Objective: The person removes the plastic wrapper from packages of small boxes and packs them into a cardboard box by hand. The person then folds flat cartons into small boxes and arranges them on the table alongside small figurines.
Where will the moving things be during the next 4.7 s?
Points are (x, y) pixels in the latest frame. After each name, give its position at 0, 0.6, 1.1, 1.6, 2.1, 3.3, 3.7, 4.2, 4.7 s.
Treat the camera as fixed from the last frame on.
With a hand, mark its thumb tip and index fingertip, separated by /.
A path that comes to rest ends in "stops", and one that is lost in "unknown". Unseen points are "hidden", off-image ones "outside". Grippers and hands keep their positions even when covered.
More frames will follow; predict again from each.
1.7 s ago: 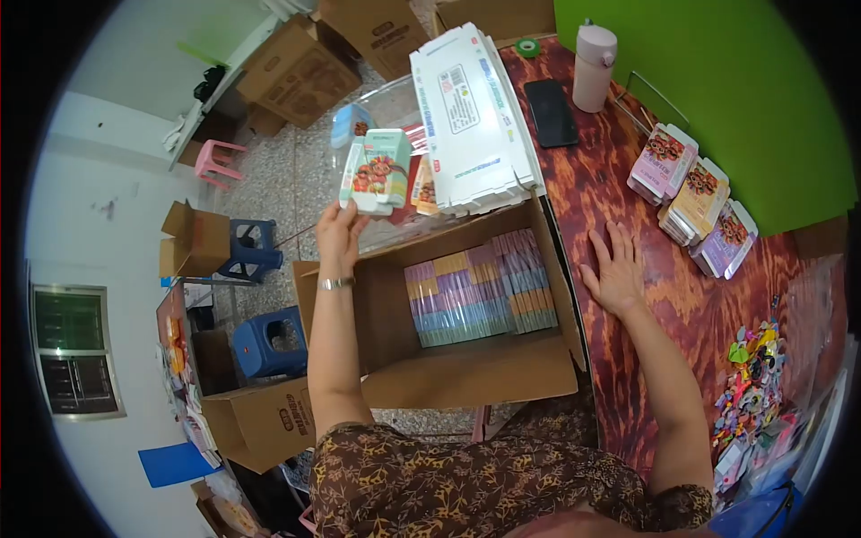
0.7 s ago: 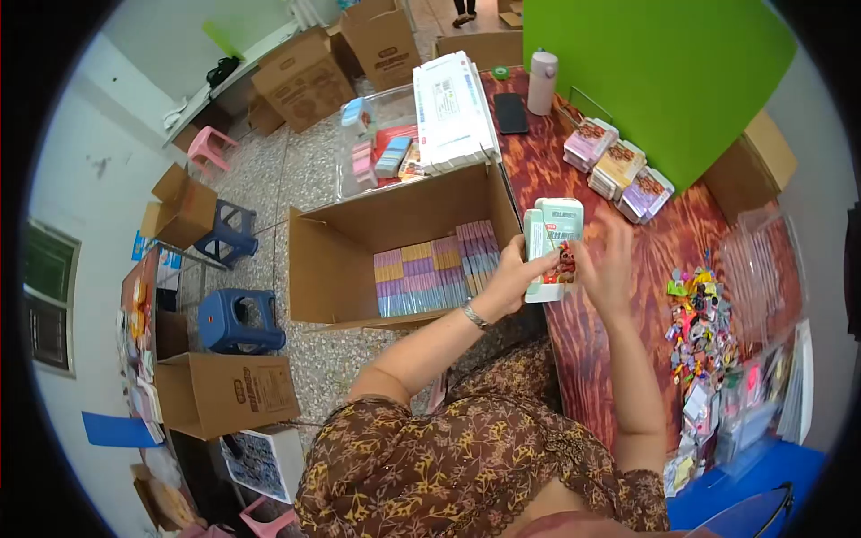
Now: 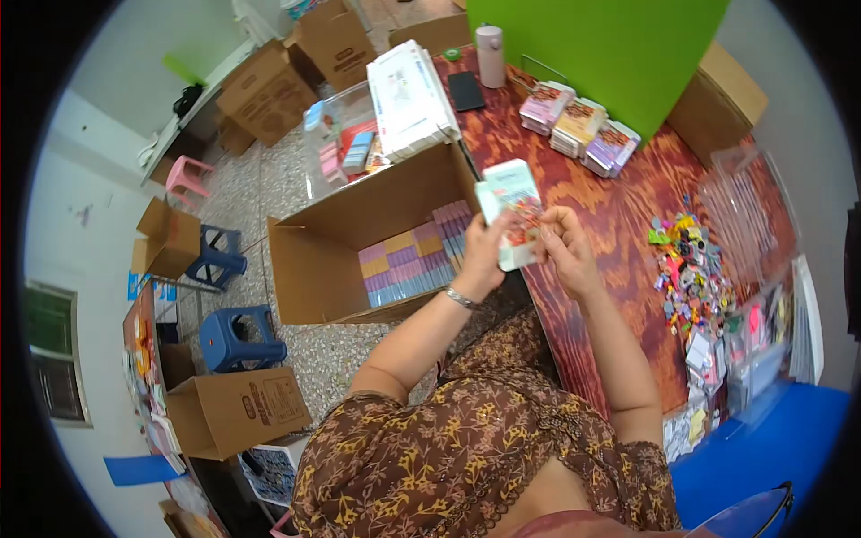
stack of mint-green flat cartons: (511, 213) (462, 204) (478, 264) (419, 322) (452, 348) (509, 295) (622, 225) (642, 177) (641, 175)
yellow rubber band: (527, 231) (508, 255) (538, 220) (483, 276) (494, 292) hidden hidden hidden hidden
left hand: (509, 211)/(510, 209) (439, 199)/(459, 189) (468, 264)/(483, 244) (418, 328)/(431, 309) (441, 342)/(471, 322) (510, 307)/(530, 277) (583, 153)/(596, 129) (589, 160)/(611, 140) (593, 151)/(609, 140)
right hand: (542, 231)/(540, 220) (518, 273)/(511, 279) (552, 213)/(547, 215) (502, 239)/(497, 243) (494, 214)/(490, 213) (528, 304)/(537, 233) (636, 235)/(647, 215) (651, 182)/(655, 188) (645, 178)/(663, 185)

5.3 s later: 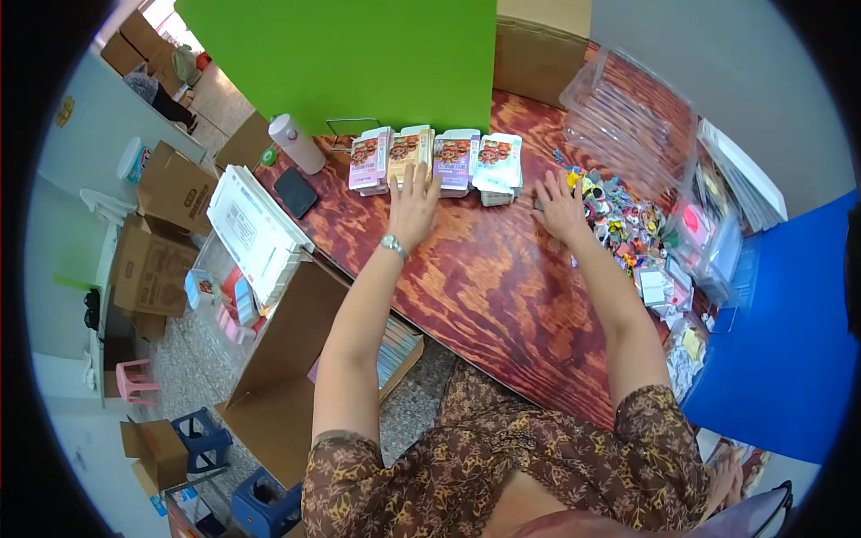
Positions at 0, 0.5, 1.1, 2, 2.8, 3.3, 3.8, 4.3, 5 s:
stack of light-blue flat cartons: (200, 288) (200, 288) (200, 288) (200, 288) (200, 288) (197, 288) (202, 286) (207, 289) (322, 317)
left hand: (434, 214)/(436, 173) (505, 350)/(490, 308) (513, 358)/(492, 308) (513, 359)/(491, 307) (250, 301)/(243, 301) (207, 293)/(196, 306) (206, 286)/(187, 298) (210, 288)/(202, 299) (302, 372)/(296, 346)
right hand: (536, 211)/(539, 180) (569, 231)/(570, 212) (532, 188)/(538, 165) (405, 269)/(392, 256) (377, 264)/(373, 256) (367, 267)/(359, 256) (371, 267)/(359, 255) (369, 267)/(359, 255) (307, 349)/(296, 299)

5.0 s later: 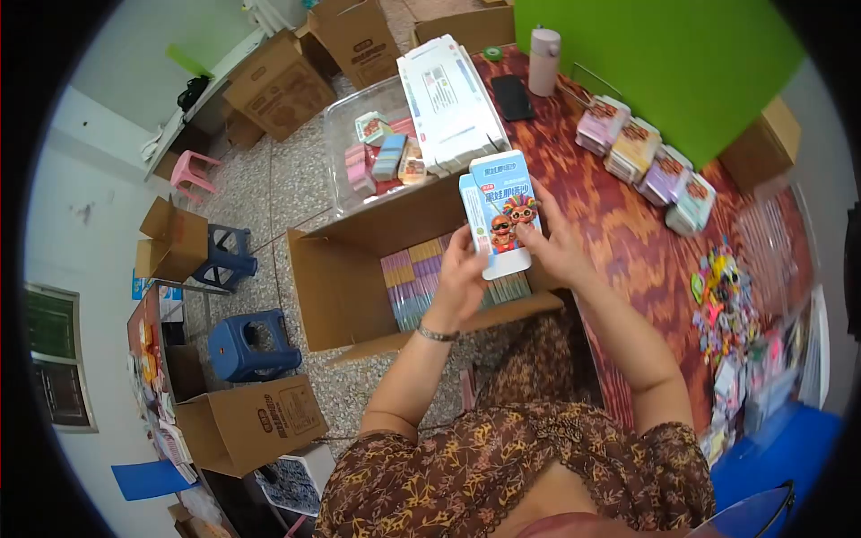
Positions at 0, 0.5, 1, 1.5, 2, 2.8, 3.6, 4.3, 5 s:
stack of light-blue flat cartons: (500, 214) (518, 268) (500, 319) (431, 437) (529, 343) (617, 389) (732, 231) (714, 229) (714, 230)
yellow rubber band: hidden (536, 327) (578, 414) hidden hidden hidden hidden hidden hidden
left hand: (486, 246)/(482, 220) (537, 336)/(514, 306) (485, 404)/(521, 374) (421, 508)/(455, 445) (540, 403)/(549, 370) (626, 418)/(643, 383) (672, 230)/(657, 222) (684, 215)/(673, 210) (680, 231)/(668, 221)
right hand: (515, 229)/(525, 179) (552, 341)/(566, 337) (598, 424)/(600, 405) (548, 312)/(538, 300) (591, 363)/(583, 350) (639, 420)/(671, 356) (736, 241)/(733, 234) (720, 233)/(717, 232) (714, 238)/(723, 242)

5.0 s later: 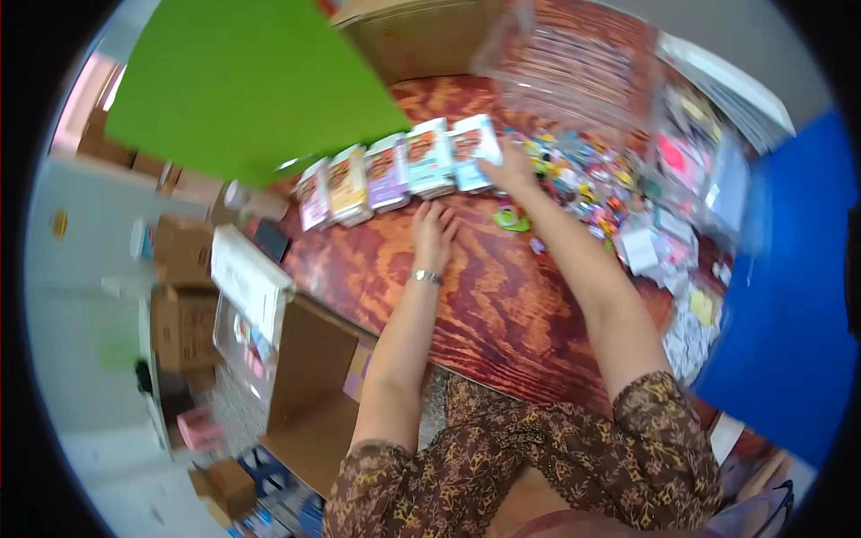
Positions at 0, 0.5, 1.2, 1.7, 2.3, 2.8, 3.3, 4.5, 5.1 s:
thin bunch of light-blue flat cartons: hidden hidden hidden (480, 139) (481, 304) (463, 327) (454, 314) stops
left hand: (435, 203)/(429, 200) (460, 232)/(451, 219) (465, 234)/(459, 223) (462, 230)/(457, 221) (498, 324)/(487, 280) (478, 351)/(469, 299) (464, 331)/(458, 294) stops
right hand: (476, 164)/(497, 147) (478, 158)/(496, 144) (483, 150)/(497, 138) (490, 147)/(492, 137) (491, 334)/(489, 311) (486, 341)/(486, 303) (477, 162)/(502, 143) (475, 167)/(491, 148) (471, 167)/(485, 136)

